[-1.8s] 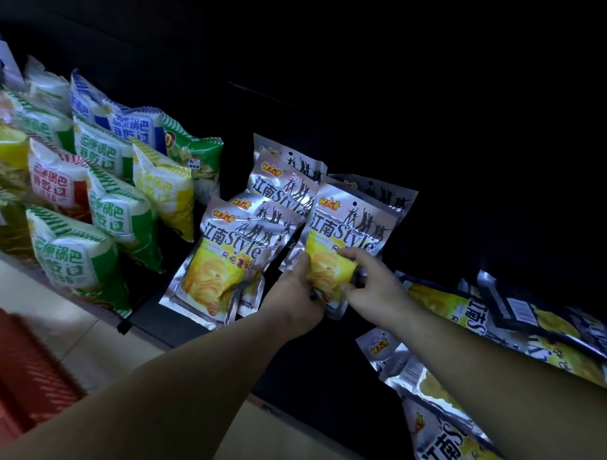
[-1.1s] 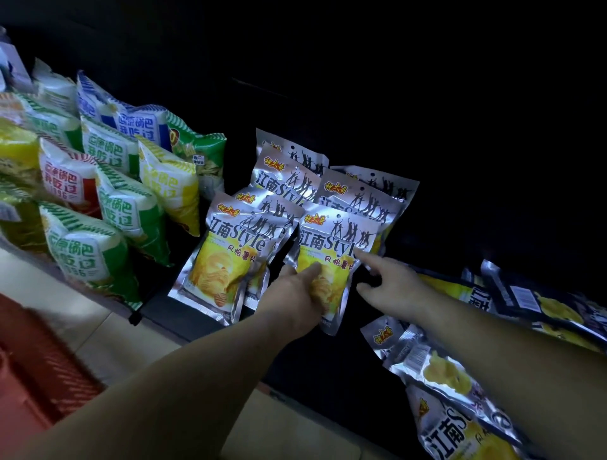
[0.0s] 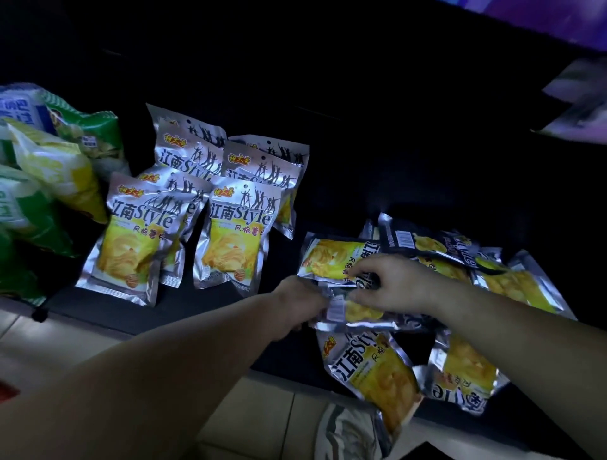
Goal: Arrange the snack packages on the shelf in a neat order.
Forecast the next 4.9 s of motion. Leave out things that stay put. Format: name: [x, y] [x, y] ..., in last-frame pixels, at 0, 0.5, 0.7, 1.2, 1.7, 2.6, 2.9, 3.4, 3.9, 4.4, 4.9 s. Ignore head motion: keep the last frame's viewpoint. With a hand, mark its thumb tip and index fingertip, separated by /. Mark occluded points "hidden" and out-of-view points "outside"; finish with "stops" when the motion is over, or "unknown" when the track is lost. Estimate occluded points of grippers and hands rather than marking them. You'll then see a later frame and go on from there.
silver and yellow chip bag: [365, 309] [288, 311] [250, 305] [215, 341] [221, 274] [213, 312] [176, 317] [206, 329] [196, 281] [208, 265] [213, 268]
left hand: [323, 303]/[322, 310] [241, 269]/[262, 274] [205, 259]/[214, 262] [216, 283]/[232, 245] [190, 288]/[194, 264] [171, 213]/[160, 203] [195, 247]/[187, 234] [176, 274]/[160, 274] [156, 280]/[177, 241] [211, 318]/[216, 268] [272, 320]/[279, 295]
right hand: [346, 295]/[346, 271] [297, 373]/[299, 276] [289, 302]/[287, 289] [251, 315]/[278, 262] [273, 248]/[315, 182] [259, 258]/[265, 239] [224, 290]/[232, 267] [236, 252]/[207, 260] [221, 265]/[197, 229] [234, 263]/[216, 232] [330, 322]/[331, 308]

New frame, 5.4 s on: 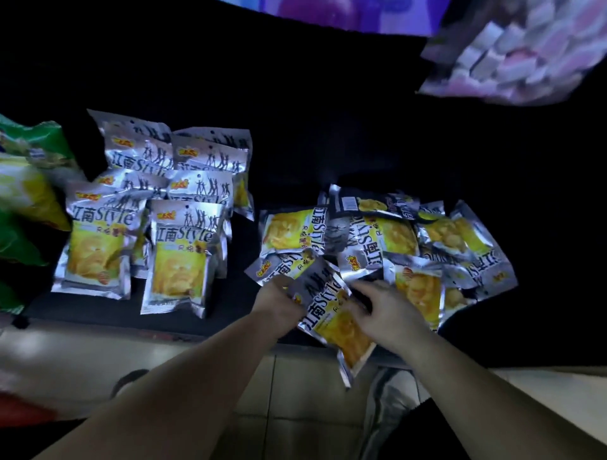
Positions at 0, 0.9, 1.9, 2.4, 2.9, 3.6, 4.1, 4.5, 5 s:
silver and yellow chip bag: [334, 318] [279, 278] [269, 300] [281, 284] [306, 292] [280, 290] [255, 271] [250, 266] [253, 243]
silver and yellow chip bag: [294, 230] [294, 230] [294, 230] [294, 230] [294, 230] [294, 230] [294, 230] [286, 218] [282, 190]
left hand: [303, 309]/[298, 287] [262, 254]/[257, 248] [245, 256]/[236, 247] [269, 266]/[259, 252] [262, 293]/[263, 277] [259, 273]/[257, 268] [235, 251]/[235, 246] [229, 250]/[229, 246] [231, 225]/[238, 215]
right hand: [346, 300]/[347, 279] [291, 259]/[297, 211] [303, 238]/[283, 240] [286, 237]/[271, 224] [327, 231]/[310, 221] [296, 227]/[314, 226] [309, 239]/[320, 226] [321, 244]/[322, 231] [332, 214]/[321, 196]

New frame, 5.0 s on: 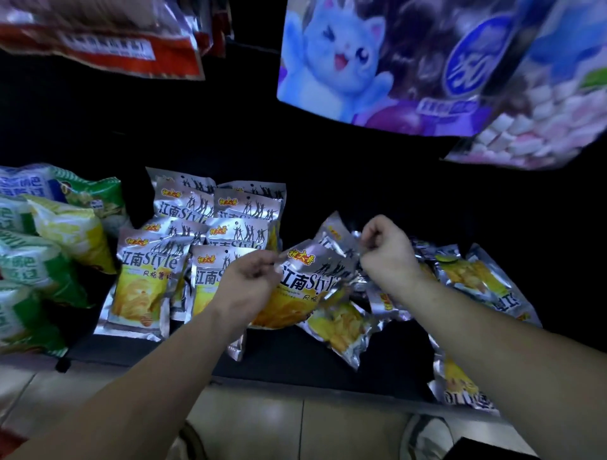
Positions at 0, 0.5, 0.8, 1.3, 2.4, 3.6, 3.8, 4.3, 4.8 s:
silver and yellow chip bag: [299, 286] [319, 307] [320, 302] [324, 308] [265, 272] [318, 296] [312, 305] [309, 306] [348, 320]
silver and yellow chip bag: [337, 242] hidden hidden hidden [362, 301] [387, 238] [381, 239] hidden hidden
left hand: [278, 270]/[285, 261] [300, 267]/[304, 268] [304, 269]/[296, 264] [315, 257]/[317, 261] [254, 238]/[236, 234] [287, 225]/[264, 228] [292, 231]/[266, 239] [281, 228]/[264, 238] [316, 263]/[309, 238]
right hand: [369, 260]/[361, 245] [363, 266]/[360, 249] [351, 261]/[355, 244] [350, 265]/[350, 248] [395, 242]/[427, 197] [372, 244]/[395, 236] [377, 255]/[391, 240] [346, 282]/[360, 229] [386, 281]/[382, 216]

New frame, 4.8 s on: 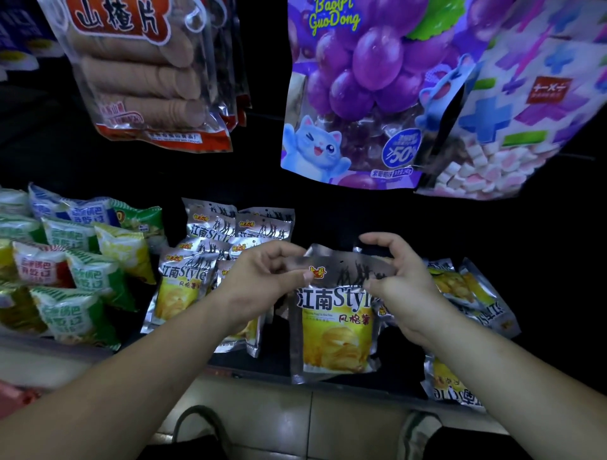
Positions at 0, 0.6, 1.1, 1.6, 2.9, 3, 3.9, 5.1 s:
silver and yellow chip bag: [334, 318] [336, 317] [316, 315] [320, 330] [311, 264] [311, 266] [320, 268] [318, 244]
silver and yellow chip bag: hidden hidden hidden hidden [313, 221] [325, 223] stops
silver and yellow chip bag: [359, 336] [359, 336] [359, 336] [359, 336] [359, 336] [359, 336] [323, 344] [306, 284]
left hand: [310, 276]/[306, 258] [301, 261]/[300, 248] [301, 261]/[306, 273] [315, 315]/[307, 303] [317, 298]/[308, 270] [320, 300]/[310, 269] [318, 344]/[303, 320] [296, 307]/[294, 279]
right hand: [365, 289]/[359, 242] [365, 265]/[365, 243] [351, 282]/[344, 270] [359, 284]/[341, 285] [328, 255]/[312, 234] [320, 263]/[310, 247] [316, 297]/[307, 281] [328, 259]/[316, 258]

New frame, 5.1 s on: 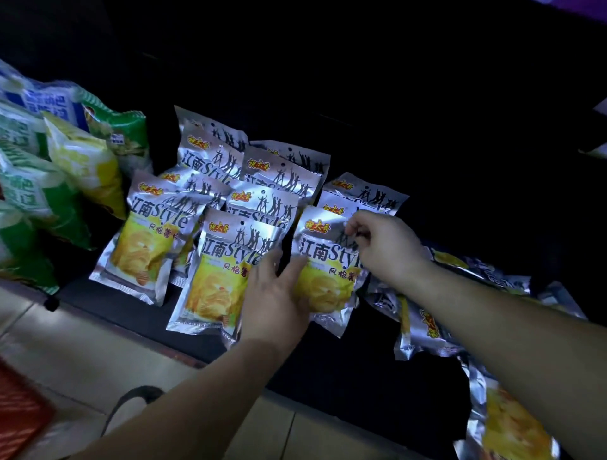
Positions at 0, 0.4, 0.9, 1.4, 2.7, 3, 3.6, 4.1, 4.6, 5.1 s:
silver and yellow chip bag: [324, 268] [325, 266] [320, 275] [323, 278] [337, 244] stops
silver and yellow chip bag: hidden hidden hidden hidden [434, 269] [443, 263] [378, 333] [332, 325] [313, 302] [311, 304]
left hand: [302, 297]/[307, 257] [330, 321]/[340, 276] [330, 335]/[344, 300] [317, 333]/[332, 282] [407, 332]/[412, 314] [392, 306]/[399, 280] [352, 312]/[327, 321] [298, 327]/[305, 325] [310, 359]/[325, 311] [329, 354]/[337, 313]
right hand: [364, 240]/[348, 235] [367, 261]/[358, 248] [345, 289]/[333, 251] [332, 279]/[327, 240] [441, 293]/[451, 271] [491, 277]/[475, 245] [419, 289]/[453, 282] [370, 287]/[386, 280] [352, 275]/[333, 268] [357, 276]/[337, 262]

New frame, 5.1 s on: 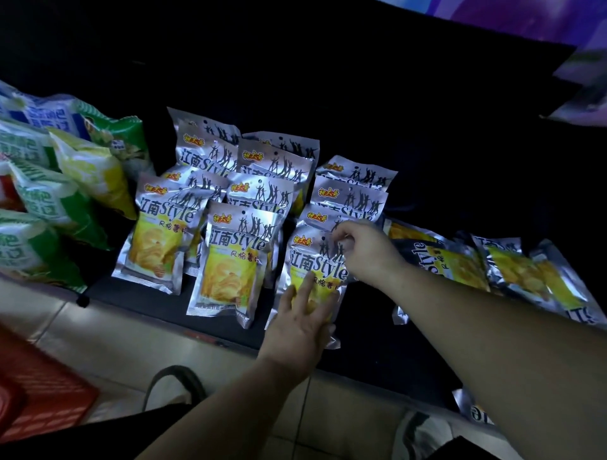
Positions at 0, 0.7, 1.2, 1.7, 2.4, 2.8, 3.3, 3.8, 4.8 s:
silver and yellow chip bag: [313, 280] [324, 286] [320, 293] [321, 294] [318, 295] [320, 297] [320, 296] [323, 299] [326, 281]
silver and yellow chip bag: [444, 266] [444, 266] [444, 266] [444, 266] [444, 266] [444, 266] [444, 266] [444, 266] [463, 281]
left hand: [333, 322]/[338, 286] [332, 341]/[323, 300] [326, 379]/[335, 355] [331, 394]/[336, 345] [306, 356]/[317, 309] [317, 352]/[321, 307] [314, 355]/[318, 307] [321, 359]/[332, 319] [436, 288]/[406, 235]
right hand: [353, 251]/[333, 240] [371, 267]/[363, 248] [362, 277]/[346, 268] [368, 279]/[349, 264] [338, 335]/[353, 321] [333, 333]/[341, 329] [344, 329]/[345, 327] [330, 341]/[340, 330] [480, 315]/[492, 281]

